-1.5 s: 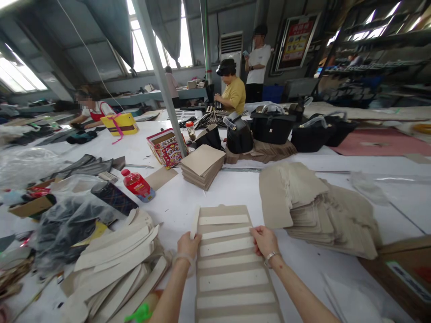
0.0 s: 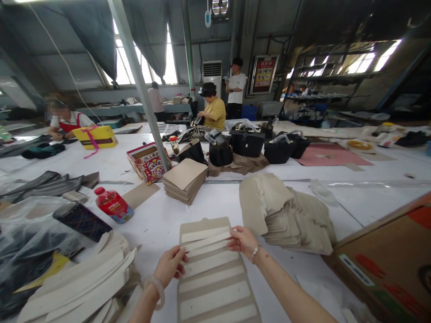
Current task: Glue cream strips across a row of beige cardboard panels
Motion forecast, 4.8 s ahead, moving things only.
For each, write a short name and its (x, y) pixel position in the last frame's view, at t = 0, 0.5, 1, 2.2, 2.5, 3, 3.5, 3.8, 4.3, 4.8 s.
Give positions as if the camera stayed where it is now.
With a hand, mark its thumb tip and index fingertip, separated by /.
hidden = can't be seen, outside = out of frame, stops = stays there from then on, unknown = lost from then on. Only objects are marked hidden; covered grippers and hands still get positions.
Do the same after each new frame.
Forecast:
cream strip: (207, 240) (204, 225) (204, 225) (208, 223) (209, 223) (204, 223) stops
left hand: (186, 246)/(187, 256) (182, 229)/(182, 233) (184, 228)/(181, 231) (185, 229)/(190, 228) (188, 233)/(192, 231) (200, 237)/(201, 225) (200, 238)/(200, 225) (204, 244)/(202, 228) (210, 286)/(205, 261) outside
right hand: (229, 231)/(231, 232) (225, 219)/(228, 222) (224, 219)/(227, 223) (227, 220)/(228, 219) (227, 217)/(226, 219) (204, 235)/(207, 220) (211, 236)/(216, 221) (214, 247)/(219, 229) (219, 282)/(223, 256) outside

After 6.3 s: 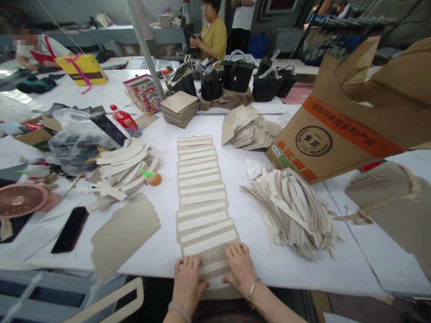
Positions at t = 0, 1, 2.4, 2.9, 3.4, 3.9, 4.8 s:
beige cardboard panels with cream strips: (205, 220) (198, 204) (195, 168) (195, 170) (194, 157) (194, 156) (195, 150)
left hand: (206, 280)/(202, 265) (189, 236)/(196, 222) (187, 183)/(192, 173) (189, 185)/(191, 176) (189, 168)/(190, 163) (191, 167)/(192, 163) (191, 156)/(191, 151)
right hand: (220, 279)/(225, 257) (212, 228)/(211, 218) (206, 180)/(203, 170) (206, 185)/(205, 172) (203, 164)/(203, 159) (204, 164)/(203, 160) (200, 156)/(202, 150)

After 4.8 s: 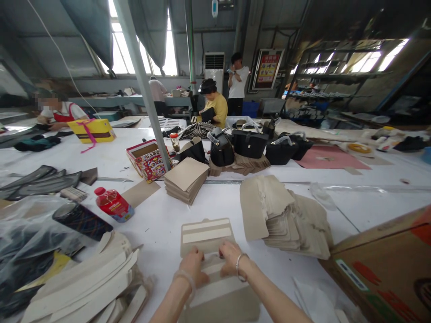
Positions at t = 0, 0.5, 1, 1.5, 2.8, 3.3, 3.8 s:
beige cardboard panels with cream strips: (215, 278) (210, 249) (210, 248) (215, 268) (220, 299) (181, 246) (169, 224)
left hand: (206, 282)/(204, 262) (202, 244)/(201, 234) (202, 245)/(197, 228) (194, 281)/(191, 258) (195, 313)/(191, 303) (161, 229)/(156, 230) (153, 212)/(149, 213)
right hand: (221, 279)/(221, 258) (213, 247)/(216, 233) (213, 240)/(215, 228) (239, 271)/(235, 241) unknown

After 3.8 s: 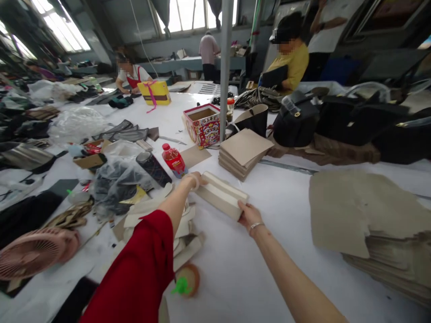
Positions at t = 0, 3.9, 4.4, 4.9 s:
beige cardboard panels with cream strips: (221, 195) (209, 189) (216, 192) (213, 195)
left hand: (206, 178)/(202, 177) (233, 214)/(234, 201) (209, 191)/(211, 176) (207, 194)/(211, 179)

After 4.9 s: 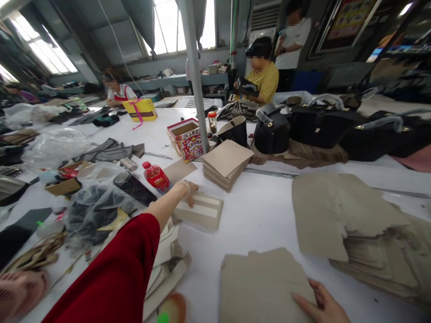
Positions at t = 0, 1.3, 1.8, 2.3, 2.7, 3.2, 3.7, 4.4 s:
beige cardboard panels with cream strips: (199, 209) outside hidden hidden hidden hidden hidden hidden
stack of plain beige cardboard panels: (266, 289) hidden (264, 305) (260, 299) (261, 288) (269, 320) (260, 271) (261, 282)
left hand: (193, 209)/(197, 192) outside unknown

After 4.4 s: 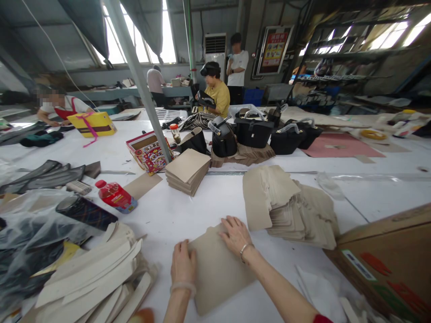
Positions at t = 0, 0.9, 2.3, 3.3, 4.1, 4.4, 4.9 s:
stack of plain beige cardboard panels: (219, 266) (219, 258) (219, 270) (220, 284) (220, 289) (221, 295) (221, 295)
left hand: (191, 250)/(188, 243) (190, 227)/(190, 229) (193, 259)/(189, 251) (207, 291)/(203, 274) (208, 298)/(201, 274) (207, 304)/(200, 277) (208, 310)/(201, 281)
right hand: (223, 236)/(222, 224) (224, 229)/(224, 221) (234, 246)/(234, 235) (231, 276)/(228, 258) (229, 285)/(232, 261) (230, 290)/(232, 265) (234, 296)/(234, 269)

